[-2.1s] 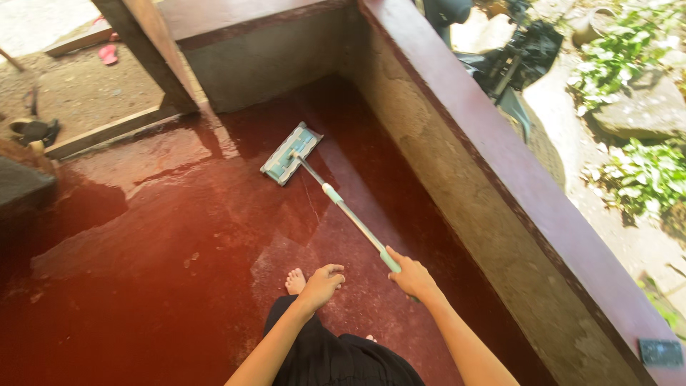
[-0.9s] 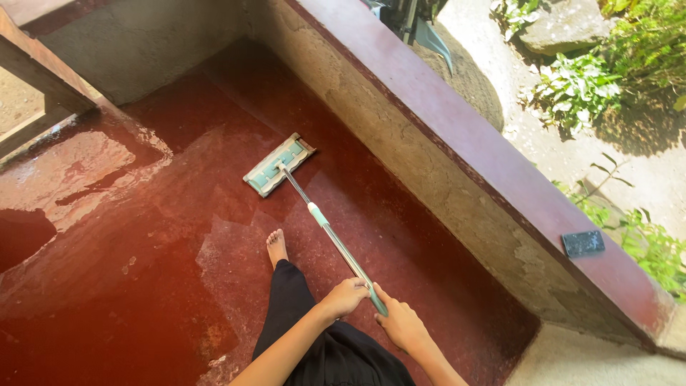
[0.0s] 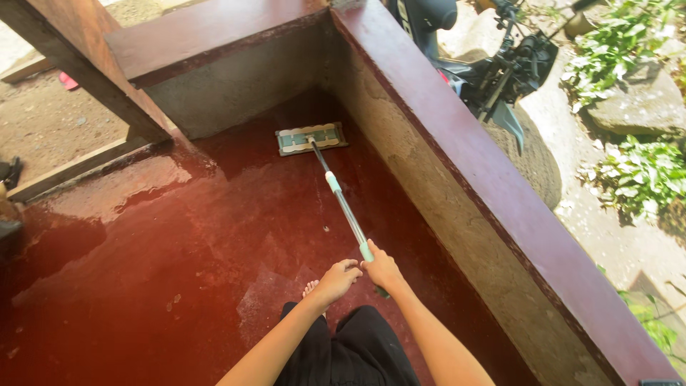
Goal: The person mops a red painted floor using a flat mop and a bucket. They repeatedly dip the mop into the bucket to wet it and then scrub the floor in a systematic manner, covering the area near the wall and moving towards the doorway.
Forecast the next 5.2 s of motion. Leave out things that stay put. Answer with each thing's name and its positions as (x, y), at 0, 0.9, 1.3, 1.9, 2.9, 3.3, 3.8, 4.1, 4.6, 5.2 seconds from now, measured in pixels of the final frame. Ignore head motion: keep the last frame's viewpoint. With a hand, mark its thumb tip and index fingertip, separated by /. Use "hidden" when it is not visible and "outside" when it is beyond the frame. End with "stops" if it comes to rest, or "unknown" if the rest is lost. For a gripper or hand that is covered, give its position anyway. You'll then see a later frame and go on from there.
flat mop with mint-green head and metal handle: (331, 180) (349, 144) (354, 144) (359, 181) (385, 309) (418, 353) (427, 327) (396, 277) (390, 198) (371, 184)
left hand: (358, 272)/(355, 262) (365, 240)/(359, 236) (379, 241)/(373, 236) (375, 266)/(370, 255) outside outside outside (441, 364)/(443, 358) (388, 298)/(401, 283) (378, 274)/(384, 262)
right hand: (364, 265)/(371, 238) (398, 204)/(396, 182) (397, 201)/(395, 180) (413, 252)/(401, 224) outside outside outside outside/(457, 371) (434, 273)/(436, 250) (412, 250)/(410, 233)

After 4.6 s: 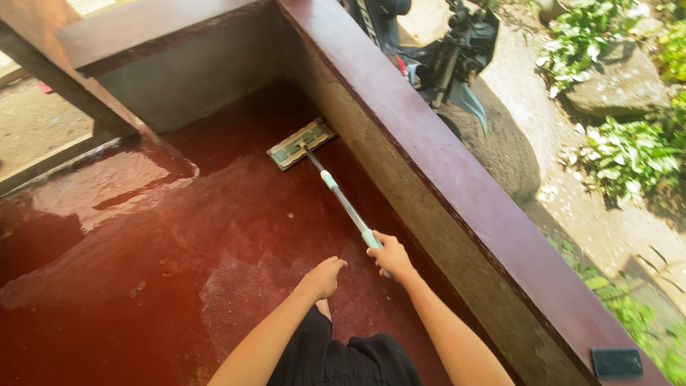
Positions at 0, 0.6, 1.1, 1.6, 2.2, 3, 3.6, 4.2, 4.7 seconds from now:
flat mop with mint-green head and metal handle: (328, 180) (314, 169) (341, 199) (378, 279) (369, 362) outside outside outside (243, 380)
left hand: (331, 280)/(345, 266) (317, 256)/(325, 245) (353, 291)/(360, 278) (403, 385)/(412, 361) outside outside outside outside outside
right hand: (371, 253)/(376, 231) (354, 232)/(354, 216) (400, 276)/(397, 254) outside/(445, 359) outside outside outside outside outside

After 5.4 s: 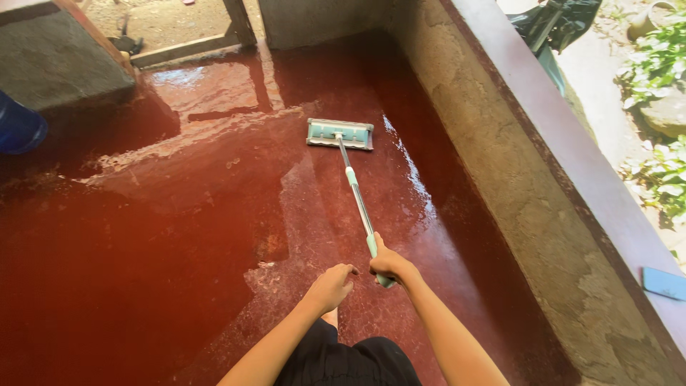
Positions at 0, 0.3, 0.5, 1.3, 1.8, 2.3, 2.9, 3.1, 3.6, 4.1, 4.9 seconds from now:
flat mop with mint-green head and metal handle: (352, 177) (347, 225) (345, 265) (383, 381) (354, 332) (318, 272) (329, 247) (338, 255) (369, 288) (362, 281) (271, 187)
left hand: (350, 284)/(356, 273) (367, 322)/(372, 296) (378, 346)/(387, 324) outside outside (321, 385)/(327, 367) (332, 361)/(335, 348) (354, 350)/(359, 335) (410, 364)/(412, 342) (410, 344)/(413, 328) (308, 253)/(318, 239)
right hand: (374, 270)/(379, 231) (395, 327)/(389, 278) (395, 373)/(388, 322) outside outside (362, 371)/(368, 350) (383, 342)/(381, 322) (412, 357)/(405, 335) outside/(470, 380) outside/(451, 375) (327, 265)/(327, 253)

